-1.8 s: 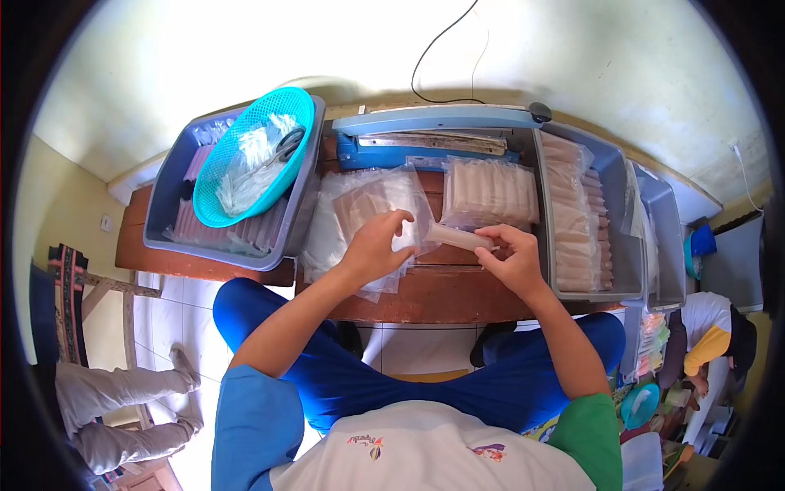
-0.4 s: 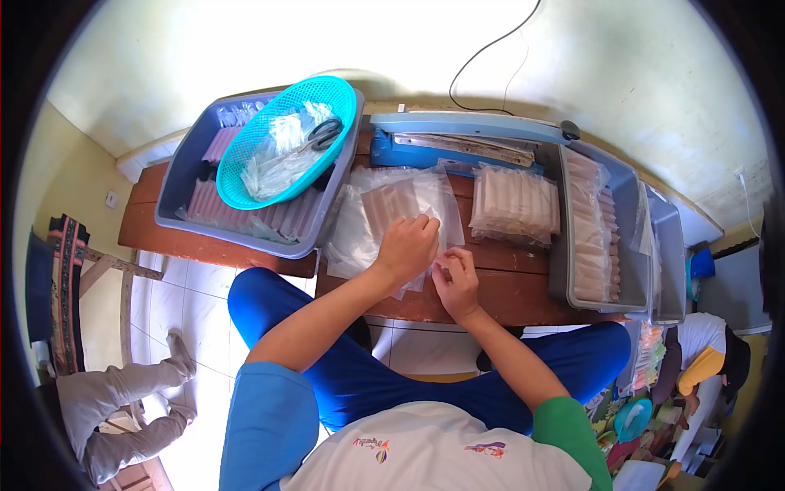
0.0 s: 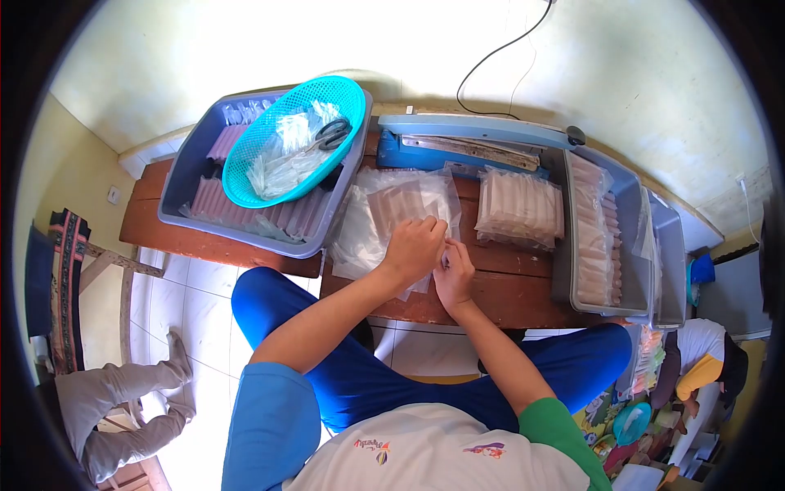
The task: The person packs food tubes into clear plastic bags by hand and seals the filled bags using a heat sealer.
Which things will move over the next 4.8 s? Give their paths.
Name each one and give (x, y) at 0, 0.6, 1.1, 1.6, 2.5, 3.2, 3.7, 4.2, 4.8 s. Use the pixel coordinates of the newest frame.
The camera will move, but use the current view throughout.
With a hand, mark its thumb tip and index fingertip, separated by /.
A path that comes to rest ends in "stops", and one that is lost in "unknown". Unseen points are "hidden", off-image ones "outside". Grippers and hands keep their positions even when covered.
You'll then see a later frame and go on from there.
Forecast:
left hand: (442, 237)/(436, 236) (444, 238)/(440, 235) (442, 239)/(439, 235) (441, 241)/(440, 235) (441, 242)/(438, 238) (441, 244)/(439, 238) (436, 252)/(444, 237) (479, 255)/(485, 249) (616, 247)/(617, 241)
right hand: (437, 254)/(441, 244) (422, 253)/(426, 232) (420, 237)/(426, 222) (423, 232)/(442, 204) (428, 230)/(437, 206) (429, 231)/(440, 204) (450, 260)/(449, 241) (512, 269)/(511, 264) (624, 251)/(623, 247)

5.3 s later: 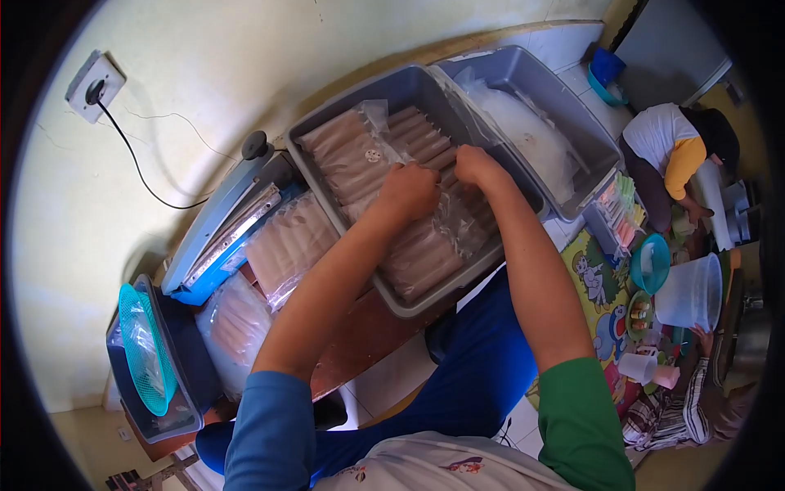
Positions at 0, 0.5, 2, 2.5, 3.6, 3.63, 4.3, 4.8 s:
pale brown food tube: hidden hidden (297, 253) (278, 343) (287, 333) (289, 334) (282, 363) (271, 369)
left hand: (432, 190)/(434, 183) (430, 191)/(429, 188) (294, 274)/(306, 268) (268, 349)/(286, 343) (263, 358)/(252, 344) (266, 358)/(252, 343) (260, 347)/(253, 340) (248, 348)/(245, 345)
right hand: (461, 173)/(459, 174) (454, 172)/(453, 168) (342, 193)/(336, 188) (282, 333)/(275, 320) (299, 328)/(293, 315) (300, 330)/(293, 317) (302, 367)/(289, 360) (295, 378)/(281, 381)

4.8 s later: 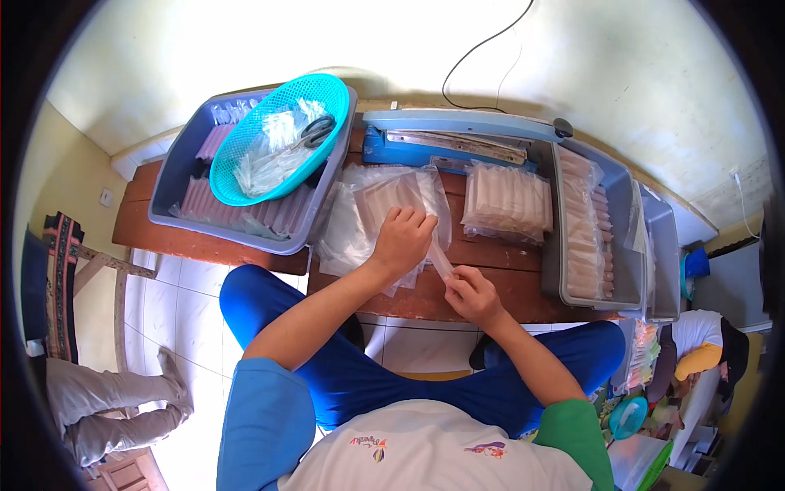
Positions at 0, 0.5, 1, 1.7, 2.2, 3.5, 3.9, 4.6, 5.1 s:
pale brown food tube: (440, 261) (439, 250) (438, 238) (443, 234) hidden hidden hidden hidden hidden
left hand: (428, 230)/(429, 225) (433, 230)/(434, 224) (433, 229)/(433, 225) (437, 235)/(433, 233) (431, 238)/(427, 238) (420, 257)/(423, 252) stops
right hand: (450, 284)/(448, 277) (439, 273)/(440, 266) (433, 242)/(436, 235) (441, 248)/(449, 229) (439, 245)/(442, 213) (440, 237)/(436, 207) (439, 233)/(434, 209) (431, 229)/(431, 211) (444, 240)/(442, 225)

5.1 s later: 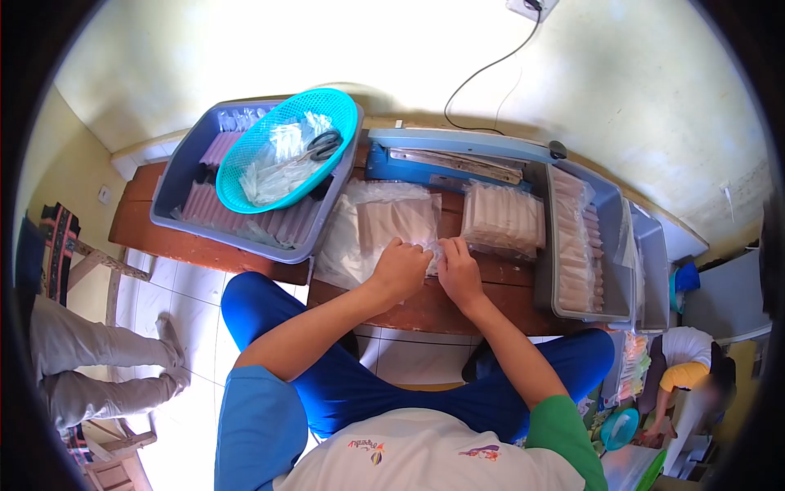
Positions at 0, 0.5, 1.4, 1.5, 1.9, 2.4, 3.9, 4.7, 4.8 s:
clear plastic bag of food tubes: (397, 227) (409, 228) (442, 219) (442, 219) (442, 219) (442, 219) (408, 225) stops
pale brown food tube: hidden hidden hidden hidden hidden hidden (476, 262) (435, 283) (432, 279)
left hand: (421, 267)/(420, 264) (448, 273)/(444, 268) (601, 245)/(601, 241) (598, 245)/(598, 241) (582, 248)/(579, 248) (587, 249)/(586, 241) (430, 274)/(435, 244) (431, 252)/(425, 248) (431, 252)/(424, 248)
right hand: (443, 255)/(441, 240) (474, 274)/(474, 270) (603, 253)/(601, 248) (605, 254)/(601, 248) (599, 255)/(595, 249) (604, 247)/(604, 244) (490, 267)/(495, 250) (447, 305)/(444, 297) (443, 305)/(439, 297)

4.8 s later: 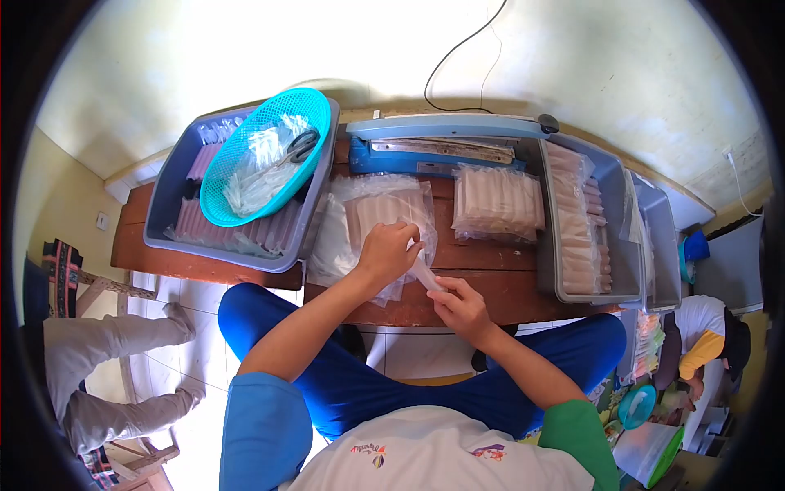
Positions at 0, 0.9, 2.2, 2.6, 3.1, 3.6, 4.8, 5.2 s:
pale brown food tube: (424, 274) (429, 243) (431, 244) (431, 234) (428, 223) (426, 221) hidden hidden
left hand: (421, 245)/(414, 241) (423, 245)/(417, 243) (424, 251)/(421, 250) (424, 255)/(421, 253) (423, 256)/(423, 255) (421, 256)/(420, 254) (423, 253)/(422, 249) (423, 256)/(424, 249)
right hand: (438, 299)/(433, 292) (422, 273)/(424, 271) (432, 270)/(434, 262) (435, 256)/(443, 232) (431, 238)/(438, 221) (431, 248)/(434, 222) (425, 274)/(440, 233) (422, 259)/(441, 226)

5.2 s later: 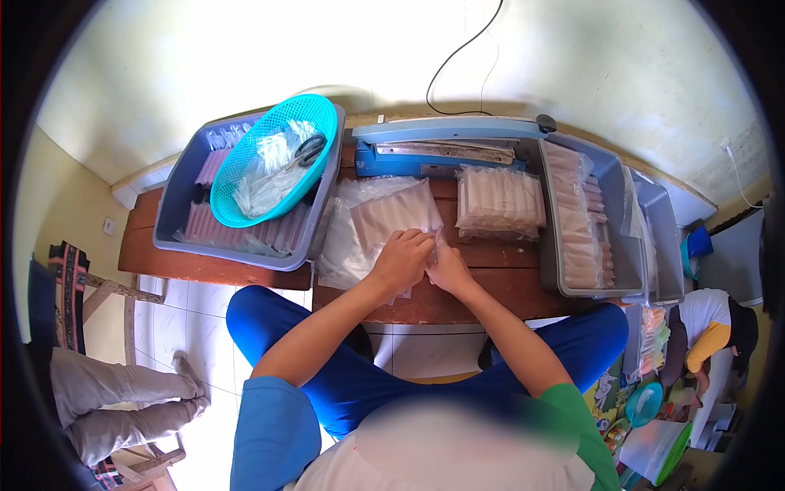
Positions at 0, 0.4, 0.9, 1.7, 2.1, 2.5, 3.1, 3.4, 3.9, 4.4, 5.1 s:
clear plastic bag of food tubes: (397, 217) (396, 216) (393, 216) (401, 228) (406, 232) (406, 232) (403, 221) (409, 209) (435, 235) stops
left hand: (428, 254)/(429, 247) (428, 253)/(429, 246) (430, 254)/(433, 245) (375, 274)/(379, 248) (375, 278)/(372, 270) (384, 289)/(381, 281) (374, 247)/(372, 240) (349, 193)/(351, 190) (378, 213)/(380, 213) (381, 214)/(382, 213) (398, 233)/(391, 199)
right hand: (427, 258)/(445, 226) (427, 260)/(443, 223) (423, 257)/(430, 241) (450, 243)/(460, 241) (458, 248)/(460, 240) (459, 253)/(455, 242) (454, 231)/(456, 229) (466, 184)/(467, 184) (494, 219)/(485, 225) (484, 242)/(490, 201) (483, 235)/(481, 235)

